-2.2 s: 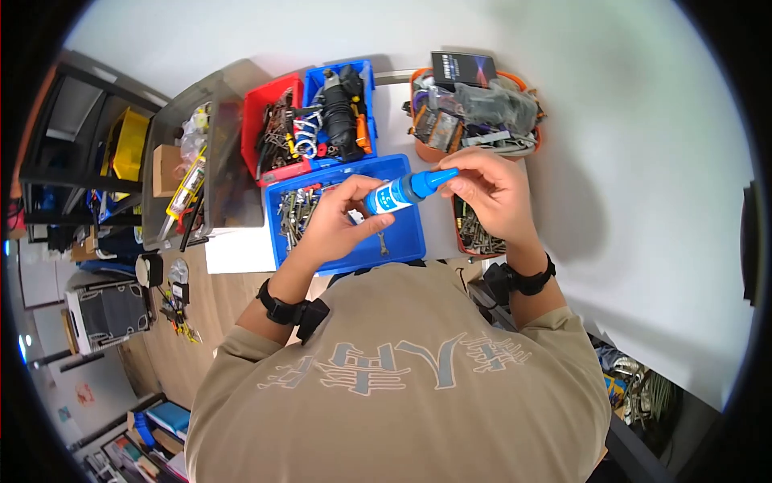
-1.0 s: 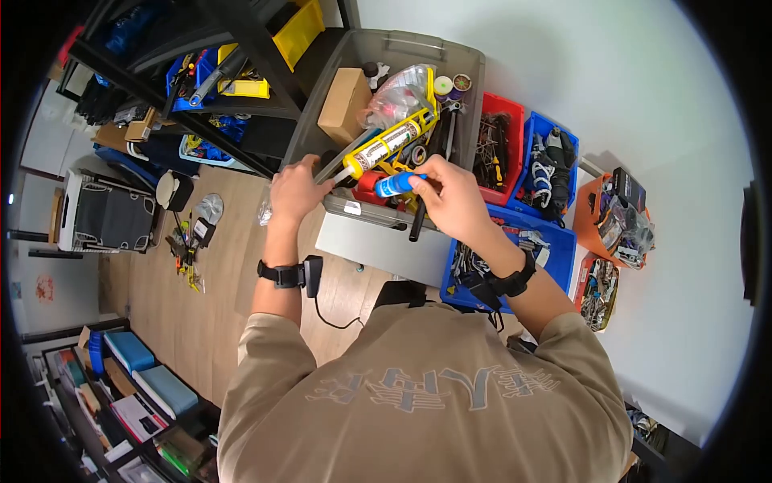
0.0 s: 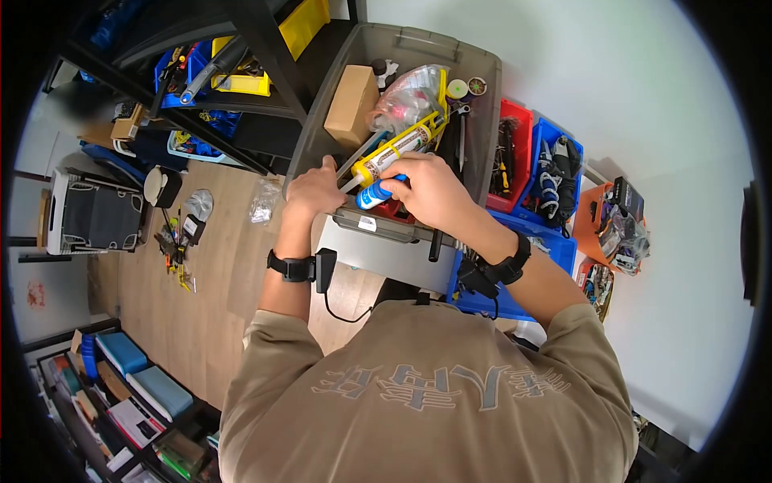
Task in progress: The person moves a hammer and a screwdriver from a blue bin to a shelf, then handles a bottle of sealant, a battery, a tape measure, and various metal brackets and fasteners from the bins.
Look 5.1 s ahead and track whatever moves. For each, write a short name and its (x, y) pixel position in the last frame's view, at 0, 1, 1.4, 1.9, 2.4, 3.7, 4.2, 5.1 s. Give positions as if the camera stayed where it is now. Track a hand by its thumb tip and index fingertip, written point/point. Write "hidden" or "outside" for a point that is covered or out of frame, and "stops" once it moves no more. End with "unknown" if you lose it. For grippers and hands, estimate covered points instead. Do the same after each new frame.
silver hinge bracket: hidden (534, 243) (534, 243) (534, 243) (534, 243) (520, 244) (561, 248) (605, 254)
bunch of long brass bolts: hidden hidden hidden hidden hidden hidden (555, 263) (600, 282)
left hand: (341, 194)/(330, 173) (339, 165)/(327, 155) (356, 192)/(349, 180) (374, 200)/(365, 187) (402, 208)/(396, 195) (531, 282)/(532, 264) (549, 238)/(571, 243) (598, 250)/(617, 259)
right hand: (386, 186)/(388, 179) (481, 254)/(504, 240) (465, 237)/(499, 225) (471, 237)/(491, 223) (470, 231)/(487, 222) (530, 258)/(529, 240) (581, 268)/(575, 246) (624, 277)/(624, 260)

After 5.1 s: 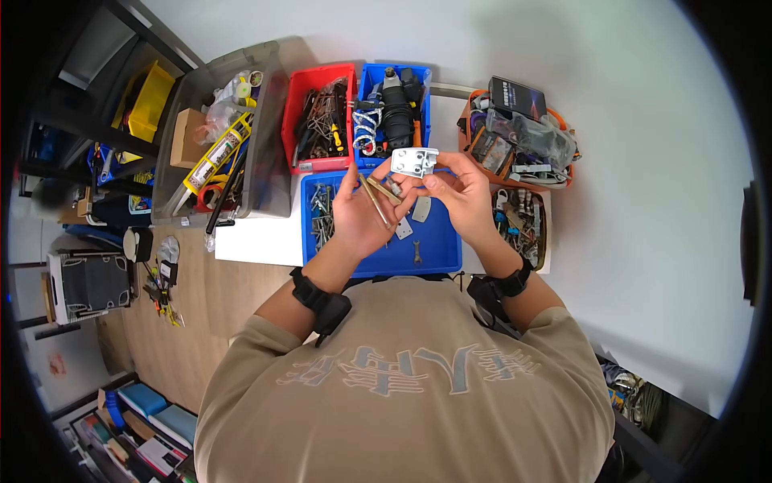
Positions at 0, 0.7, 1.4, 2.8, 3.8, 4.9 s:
silver hinge bracket: (414, 162) (482, 208) (537, 191) hidden hidden hidden
bunch of long brass bolts: (380, 197) (326, 213) (359, 210) (439, 201) (277, 217) (406, 187)
left hand: (349, 159)/(399, 159) (325, 195)/(344, 175) (371, 196)/(380, 181) (410, 151)/(466, 181) (241, 195)/(289, 189) (382, 159)/(422, 171)
right hand: (428, 177)/(428, 156) (479, 217)/(485, 204) (544, 199)/(547, 194) (457, 220)/(458, 189) (326, 179)/(331, 181) (406, 203)/(416, 194)

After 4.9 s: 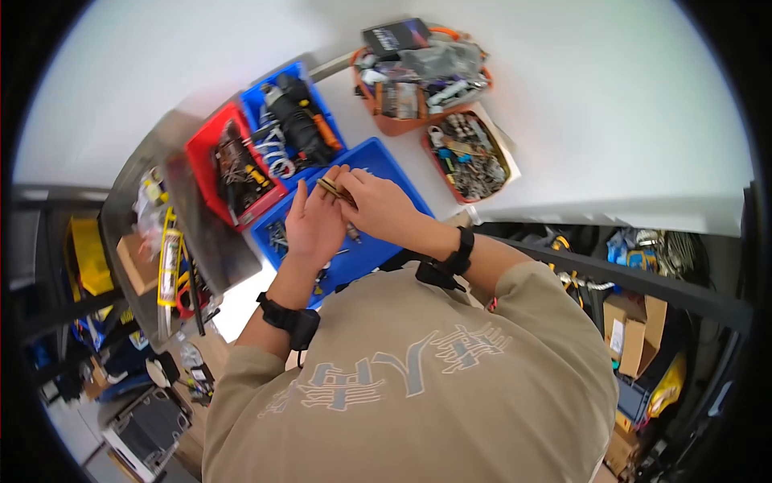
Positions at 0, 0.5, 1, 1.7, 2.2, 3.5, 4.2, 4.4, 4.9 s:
bunch of long brass bolts: (334, 190) (462, 161) hidden hidden hidden hidden hidden hidden hidden
curved white metal plate: (369, 186) (369, 186) (369, 186) (444, 154) (494, 135) hidden hidden hidden hidden
rectangular metal plate with holes: (361, 215) (361, 215) (361, 215) (361, 215) (368, 218) (421, 156) hidden hidden hidden
left hand: (297, 180)/(340, 166) (376, 178)/(381, 182) (346, 214)/(337, 212) (356, 228)/(348, 212) (362, 215)/(365, 209) (390, 179)/(384, 166) (342, 240)/(338, 229) (376, 233)/(381, 228) (380, 228)/(381, 225)
right hand: (343, 205)/(347, 190) (463, 169)/(468, 164) (445, 172)/(446, 164) (383, 194)/(380, 188) (491, 142)/(494, 137) (430, 158)/(431, 151) (477, 141)/(477, 140) (450, 140)/(449, 137) (399, 180)/(400, 178)

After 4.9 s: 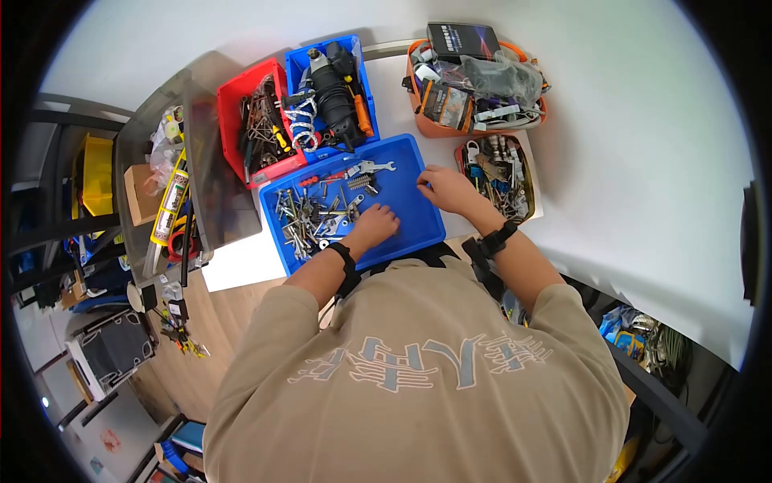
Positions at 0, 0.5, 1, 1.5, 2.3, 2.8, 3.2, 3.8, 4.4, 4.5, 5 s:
small flat double-ended wrench: (395, 232) (391, 233) (308, 201) (253, 176) hidden hidden hidden hidden hidden hidden hidden
ribbed metal tool piece: (361, 181) (361, 181) (361, 181) (363, 180) (322, 165) (276, 197) (245, 135) hidden hidden hidden hidden
left hand: (388, 227)/(390, 224) (380, 231)/(380, 228) (312, 223)/(310, 215) (260, 190)/(260, 185) (306, 197)/(291, 155) (276, 211)/(256, 184) (251, 132)/(246, 139) (260, 168)/(259, 166) (269, 210)/(273, 203) (277, 211)/(281, 204) (276, 225)/(280, 218)
right hand: (421, 188)/(423, 185) (388, 180)/(382, 171) (377, 182)/(374, 174) (372, 187)/(374, 178) (348, 190)/(341, 167) (298, 193)/(279, 174) (360, 189)/(356, 183) (380, 187)/(377, 170) (378, 183)/(374, 166) (377, 184)/(376, 169) (374, 179)/(372, 172)

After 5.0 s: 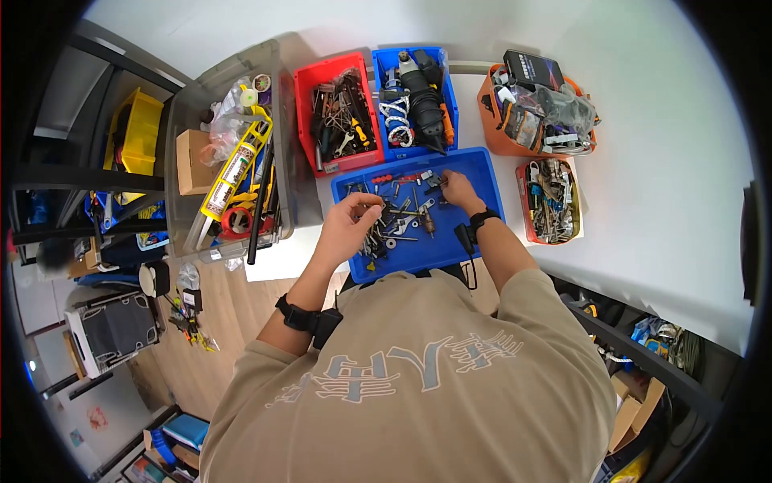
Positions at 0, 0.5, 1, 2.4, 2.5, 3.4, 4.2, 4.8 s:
silver open-end wrench: hidden (423, 180) (367, 196) (415, 198) (416, 189) (365, 151) hidden hidden
small silver angle bracket: hidden (423, 177) hidden (416, 207) (418, 200) (436, 189) (533, 207) (575, 186)
small black-handled screwdriver: (433, 190) (409, 190) (358, 192) hidden hidden hidden hidden hidden
left hand: (378, 209)/(380, 203) (378, 217)/(377, 205) (370, 195)/(371, 184) (380, 132)/(395, 141) (409, 175)/(415, 166) (338, 159)/(341, 159) (347, 170)/(345, 165) (396, 219)/(393, 214)
right hand: (444, 185)/(442, 179) (434, 189)/(436, 188) (384, 202)/(386, 203) (432, 198)/(435, 200) (435, 192)/(437, 193) (447, 184)/(448, 188) (538, 210)/(538, 209) (574, 190)/(575, 187)

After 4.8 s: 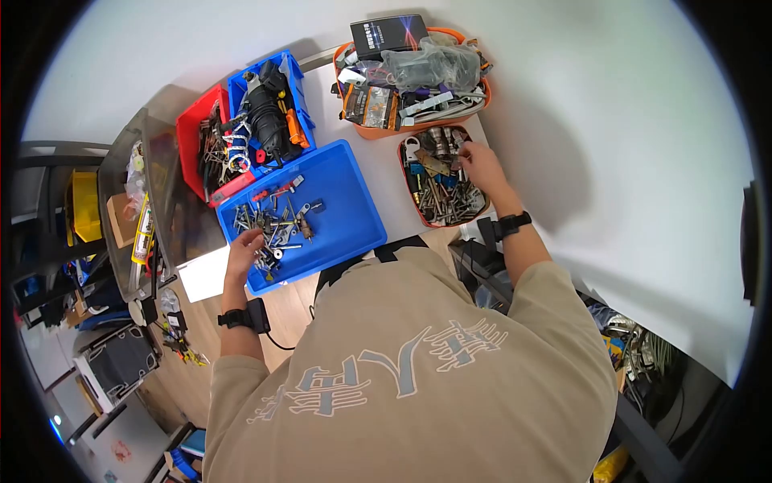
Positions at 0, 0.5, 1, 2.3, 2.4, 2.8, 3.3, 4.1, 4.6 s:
rusty drill chuck adapter: (304, 227) (304, 227) (299, 223) (192, 211) (199, 204) (184, 149) hidden hidden hidden
brass expansion bolt: hidden hidden hidden (177, 245) (170, 254) (168, 286) (179, 248) (346, 225) (474, 172)
left hand: (261, 236)/(262, 231) (277, 251)/(263, 244) (283, 232)/(284, 221) (173, 247)/(179, 235) (168, 256)/(173, 246) (166, 286)/(170, 280) (177, 250)/(177, 242) (324, 217)/(335, 199) (276, 230)/(272, 226)
right hand: (463, 159)/(463, 155) (417, 162)/(417, 159) (298, 238)/(306, 213) (193, 218)/(195, 214) (196, 205)/(202, 206) (187, 157)/(191, 139) (196, 265)/(199, 255) (366, 245)/(360, 249) (470, 179)/(472, 184)

